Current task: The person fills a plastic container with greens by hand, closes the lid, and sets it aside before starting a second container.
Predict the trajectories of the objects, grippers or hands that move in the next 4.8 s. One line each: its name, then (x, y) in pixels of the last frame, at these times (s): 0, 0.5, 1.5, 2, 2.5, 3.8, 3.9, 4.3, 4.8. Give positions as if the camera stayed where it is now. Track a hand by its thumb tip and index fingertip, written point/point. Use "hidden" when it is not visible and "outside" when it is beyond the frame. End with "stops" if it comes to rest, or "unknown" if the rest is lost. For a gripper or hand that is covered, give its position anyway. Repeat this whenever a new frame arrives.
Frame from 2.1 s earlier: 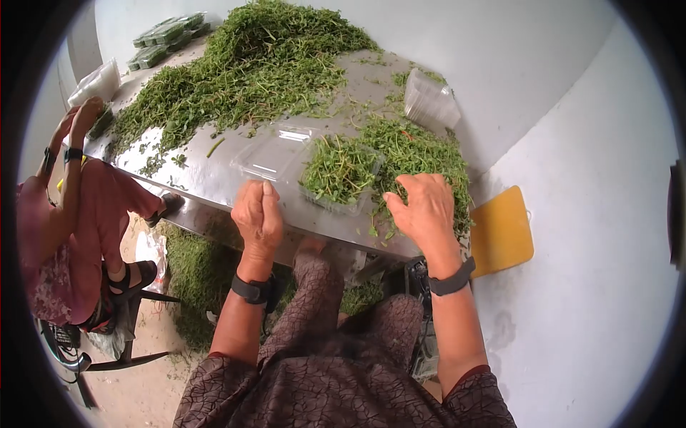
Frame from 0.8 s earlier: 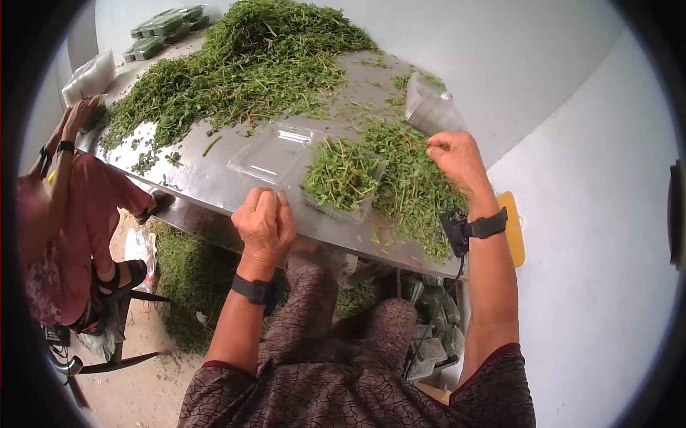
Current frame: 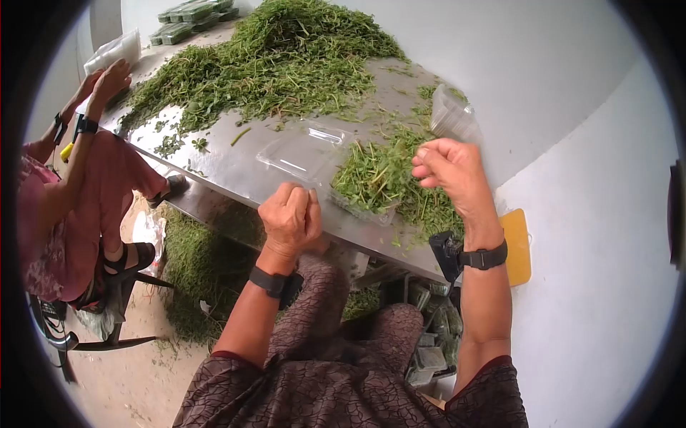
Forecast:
clear plastic clamshell container of greens: (356, 172) (356, 172) (357, 193) (363, 190) (359, 189) (362, 192) (359, 190) (368, 187) (373, 196)
left hand: (306, 191)/(303, 202) (306, 191)/(303, 202) (267, 191)/(280, 173) (309, 216)/(304, 165) (340, 214)/(310, 166) (341, 219)/(308, 165) (340, 217)/(307, 166) (352, 231)/(335, 174) (357, 233)/(349, 181)
right hand: (420, 150)/(414, 154) (424, 206)/(423, 207) (401, 228)/(395, 216) (412, 221)/(404, 210) (421, 202)/(416, 193) (437, 223)/(451, 195) (400, 237)/(411, 208) (382, 239)/(388, 218) (413, 237)/(423, 222)

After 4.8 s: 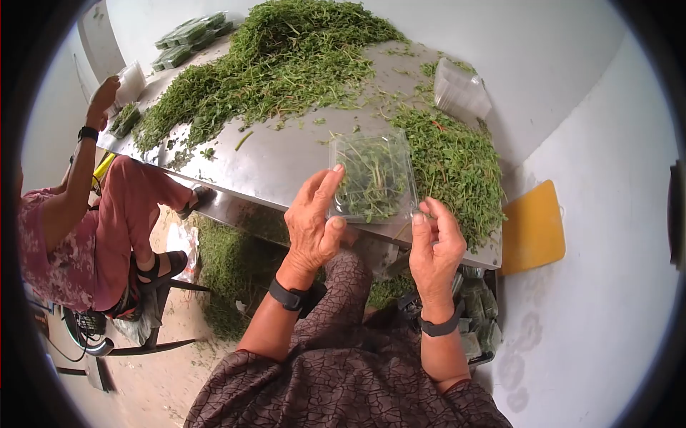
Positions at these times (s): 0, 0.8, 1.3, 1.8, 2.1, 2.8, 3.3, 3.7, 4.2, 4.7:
clear plastic clamshell container of greens: (371, 179) (379, 178) (379, 186) (380, 192) (382, 193) (382, 201) (385, 207) (385, 205) (384, 207) (374, 279)
left hand: (347, 217)/(340, 166) (376, 236)/(343, 182) (377, 237)/(353, 186) (380, 249)/(365, 202) (315, 182)/(307, 163) (329, 181)/(339, 175) (343, 190)/(353, 185) (344, 183)/(351, 177) (348, 176)/(354, 180) (340, 266)/(338, 234)
right hand: (415, 216)/(427, 200) (405, 227)/(415, 200) (397, 215)/(406, 203) (425, 205)/(416, 199) (434, 204)/(423, 199) (443, 200)/(436, 189) (443, 199)/(442, 184) (439, 205)/(436, 189) (439, 206)/(434, 194) (436, 252)/(430, 240)

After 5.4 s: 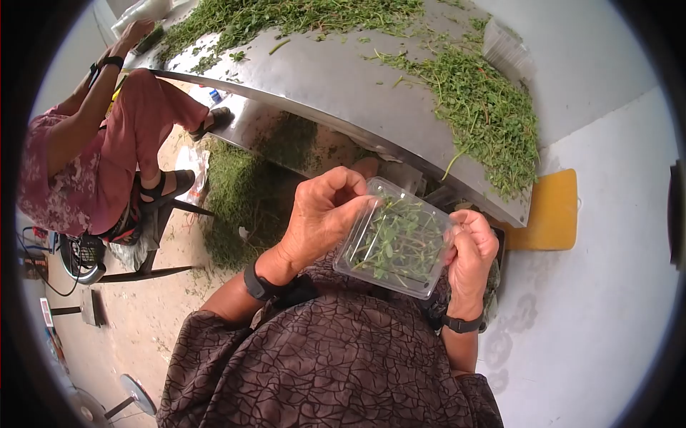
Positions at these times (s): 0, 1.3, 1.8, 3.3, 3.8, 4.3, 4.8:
clear plastic clamshell container of greens: (396, 239) (394, 259) (394, 254) (405, 268) (418, 280) (424, 279) (425, 277)
left hand: (372, 201)/(361, 195) (359, 202)/(357, 208) (366, 196)/(367, 203) (381, 225)/(387, 227) (410, 236)/(414, 238) (426, 240)/(426, 243) (434, 243)/(436, 242)
right hand: (456, 226)/(452, 215) (449, 251)/(451, 253) (449, 239)/(448, 247) (449, 258)/(445, 256) (453, 276)/(449, 276) (453, 284)/(448, 282) (452, 285)/(447, 285)

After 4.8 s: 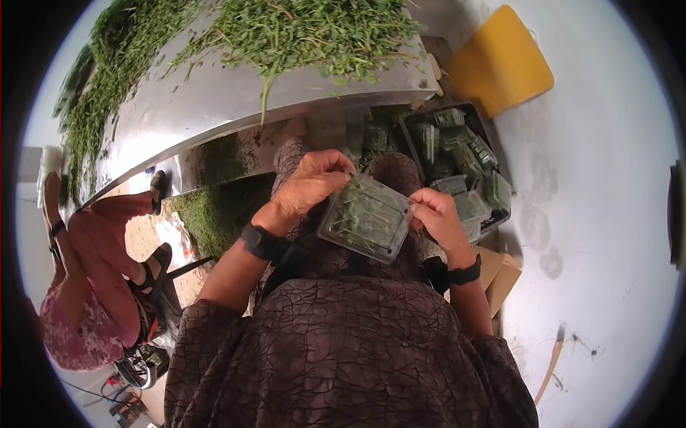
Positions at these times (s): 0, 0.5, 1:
clear plastic clamshell container of greens: (368, 216) (364, 222) (359, 229)
left hand: (348, 177)/(353, 173) (352, 180)/(352, 170) (342, 194)/(340, 185)
right hand: (410, 205)/(406, 208) (362, 186)/(365, 177) (351, 190)/(354, 187)

